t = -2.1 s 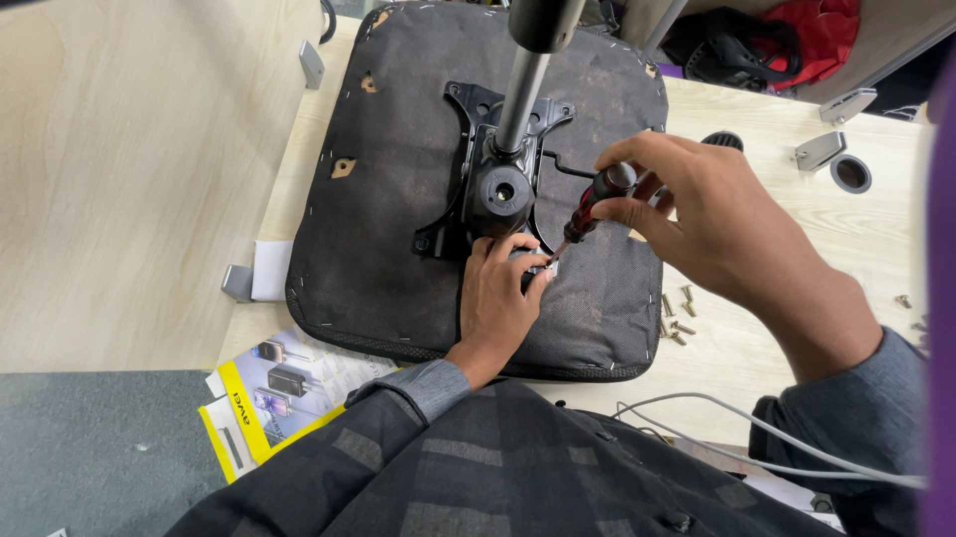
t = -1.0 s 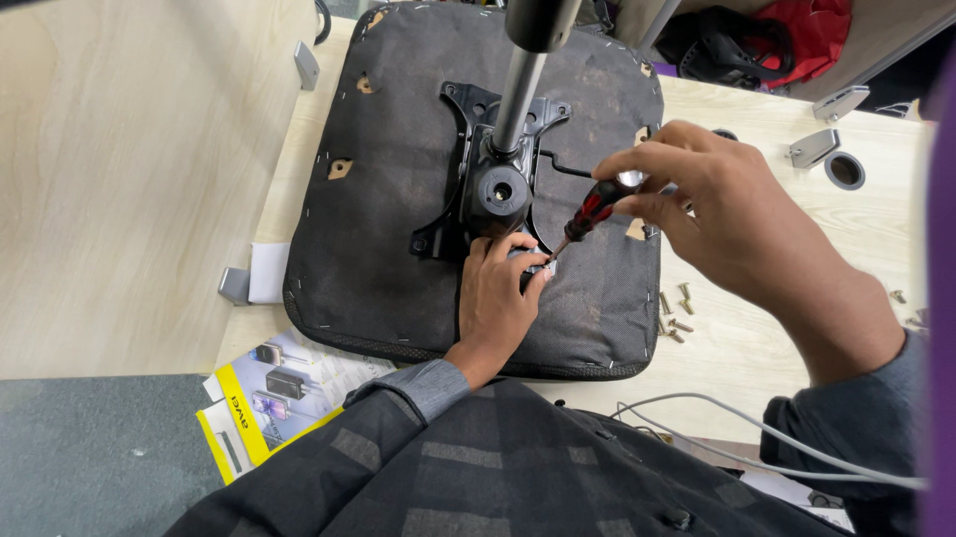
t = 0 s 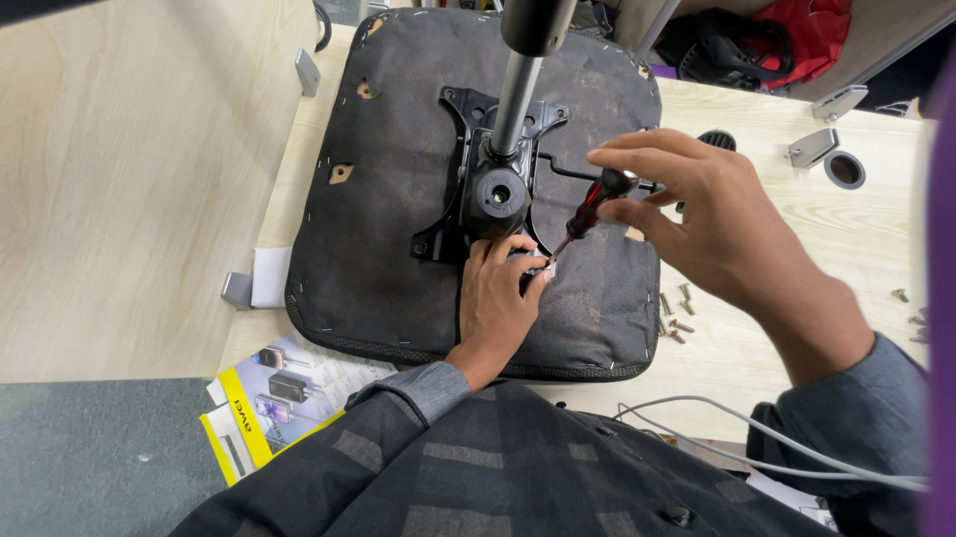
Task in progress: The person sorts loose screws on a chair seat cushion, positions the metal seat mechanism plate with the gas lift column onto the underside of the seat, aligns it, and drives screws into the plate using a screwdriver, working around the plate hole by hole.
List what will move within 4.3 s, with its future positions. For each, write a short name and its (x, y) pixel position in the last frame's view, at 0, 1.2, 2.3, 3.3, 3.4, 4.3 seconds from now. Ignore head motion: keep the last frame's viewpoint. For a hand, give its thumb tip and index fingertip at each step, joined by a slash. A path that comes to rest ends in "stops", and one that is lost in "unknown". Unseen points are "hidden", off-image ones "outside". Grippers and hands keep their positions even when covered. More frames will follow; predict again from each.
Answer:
right hand: (603, 210)/(592, 158) (605, 194)/(613, 158) (606, 214)/(599, 172) (591, 196)/(614, 187) (570, 203)/(625, 212) (571, 219)/(652, 223)

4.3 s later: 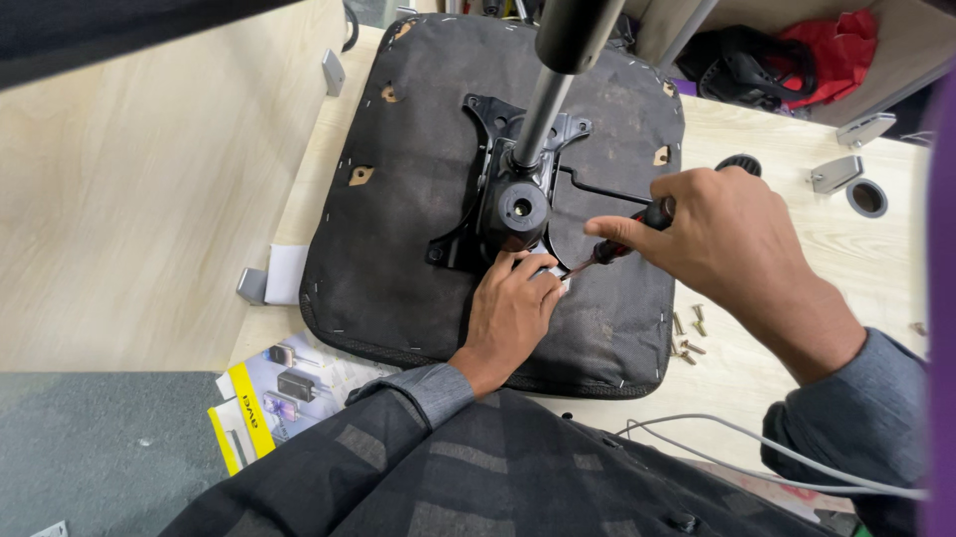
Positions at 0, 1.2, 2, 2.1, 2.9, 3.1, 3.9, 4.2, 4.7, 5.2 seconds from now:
red and black screwdriver: (617, 245) (603, 223) (615, 232) (608, 233) (598, 232) (598, 236) (626, 235) (613, 241) (615, 245) (603, 218)
right hand: (595, 234)/(675, 243) (587, 241)/(608, 205) (590, 247)/(605, 188) (629, 239)/(618, 203) (586, 242)/(601, 209) (593, 255)/(595, 211) (630, 234)/(641, 157) (623, 235)/(624, 190) (629, 250)/(624, 191) (616, 221)/(621, 141)

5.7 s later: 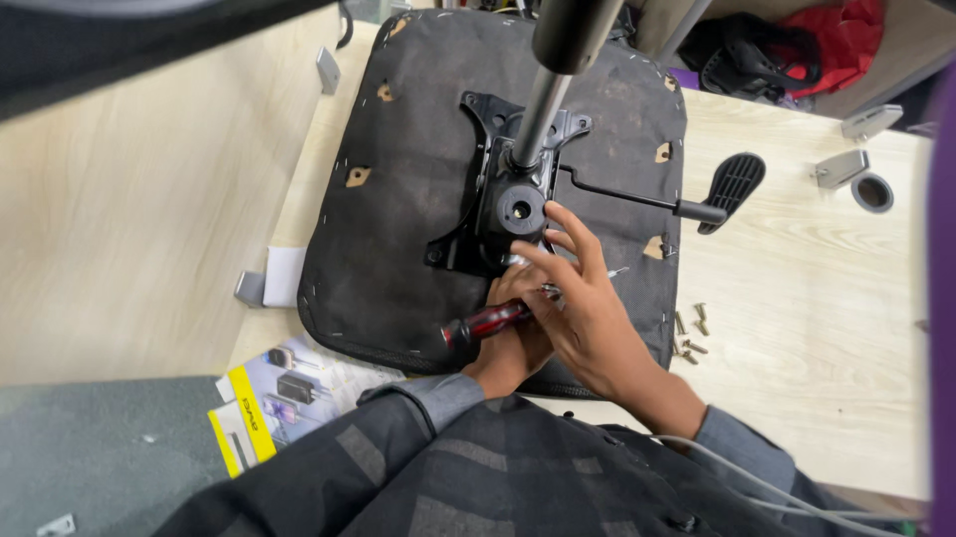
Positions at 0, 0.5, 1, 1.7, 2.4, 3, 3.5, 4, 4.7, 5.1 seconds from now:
red and black screwdriver: (502, 316) (512, 309) (641, 232) (616, 225) (608, 223) (608, 236) (611, 239) (610, 242) (618, 247) (615, 255)
left hand: (573, 304)/(568, 273) (576, 300)/(567, 272) (544, 297)/(545, 282) (544, 301)/(546, 290) (541, 304)/(545, 288) (536, 306)/(539, 291) stops
right hand: (524, 296)/(512, 249) (527, 323)/(518, 289) (635, 251)/(632, 231) (609, 235)/(613, 215) (585, 246)/(640, 156) (620, 232)/(629, 178) (606, 229)/(628, 194) (621, 240)/(631, 200) (636, 216)/(639, 194) (631, 232)/(652, 208)

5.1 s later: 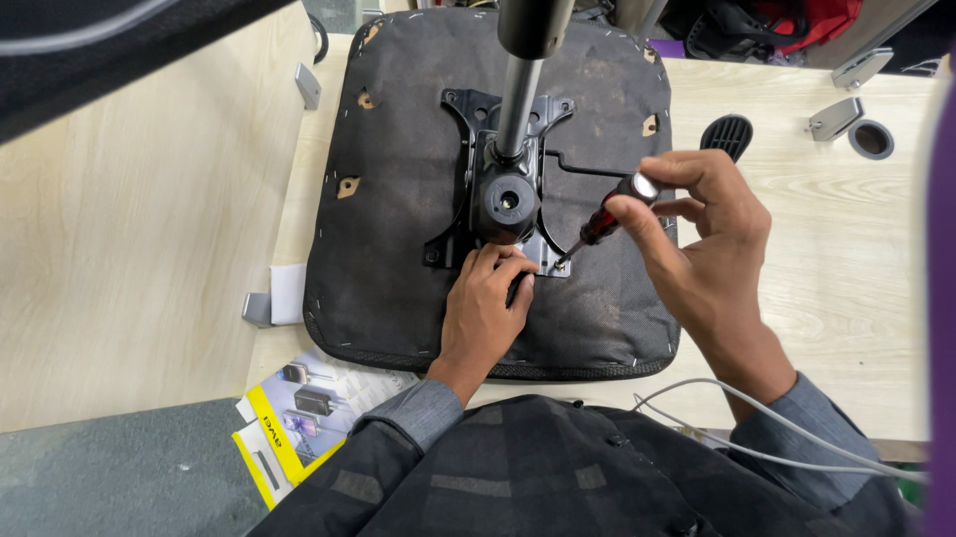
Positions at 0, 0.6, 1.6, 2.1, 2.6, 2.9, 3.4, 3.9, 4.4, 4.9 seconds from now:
right hand: (617, 195)/(635, 168) (609, 181)/(614, 161) (606, 189)/(609, 166) (616, 175)/(624, 145) (599, 195)/(611, 169) (609, 191)/(622, 162) (602, 195)/(621, 173) (614, 193)/(622, 165) (617, 183)/(632, 149) (611, 204)/(628, 164)

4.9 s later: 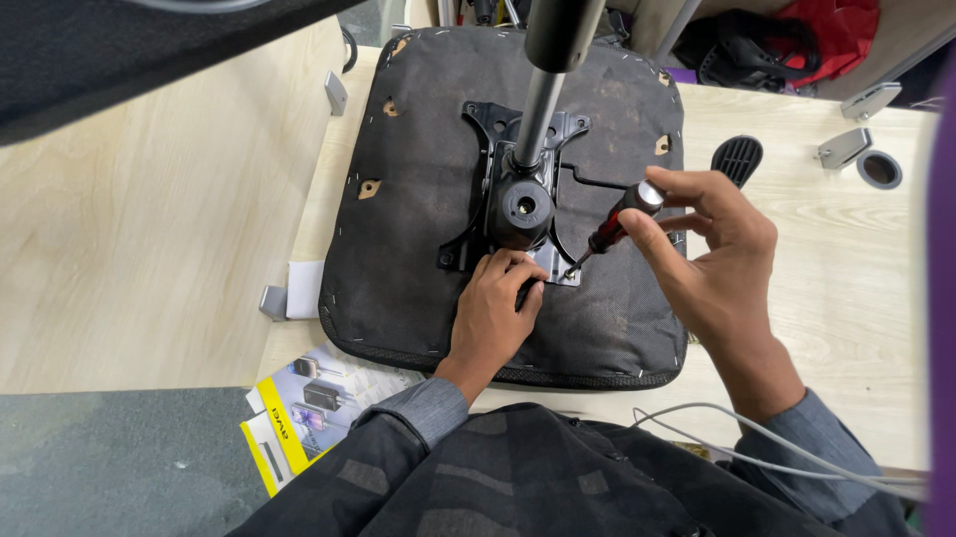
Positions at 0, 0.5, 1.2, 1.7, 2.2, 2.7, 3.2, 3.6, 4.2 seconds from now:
right hand: (627, 211)/(644, 173) (629, 204)/(651, 178) (639, 188)/(647, 164) (639, 199)/(651, 180) (638, 191)/(653, 187) (647, 200)/(642, 173) (642, 215)/(647, 192) (632, 212)/(656, 195) (641, 219)/(648, 177)

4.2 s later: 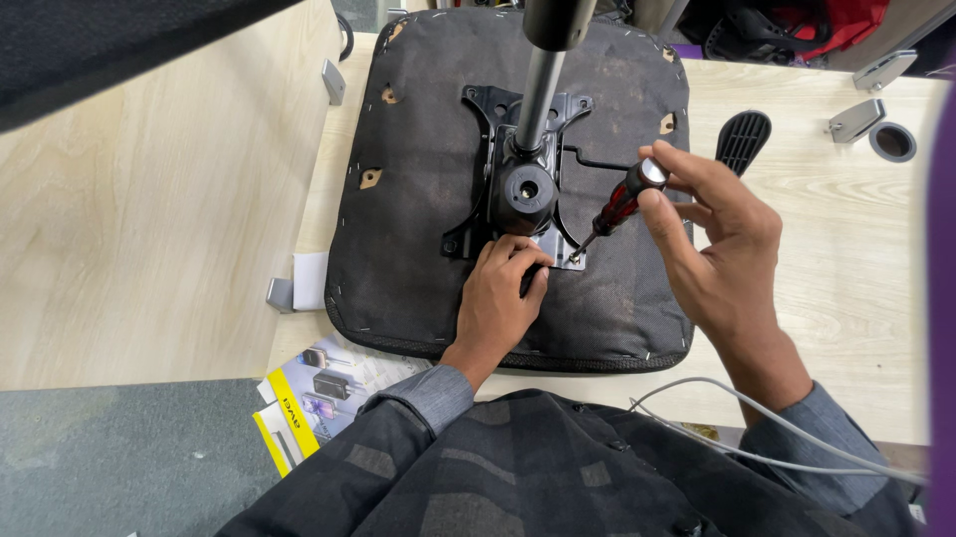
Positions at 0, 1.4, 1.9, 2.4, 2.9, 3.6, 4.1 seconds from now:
right hand: (647, 203)/(655, 160) (637, 169)/(652, 140) (631, 182)/(634, 154) (633, 198)/(638, 172) (628, 187)/(646, 166) (642, 173)/(648, 159) (627, 185)/(642, 150)

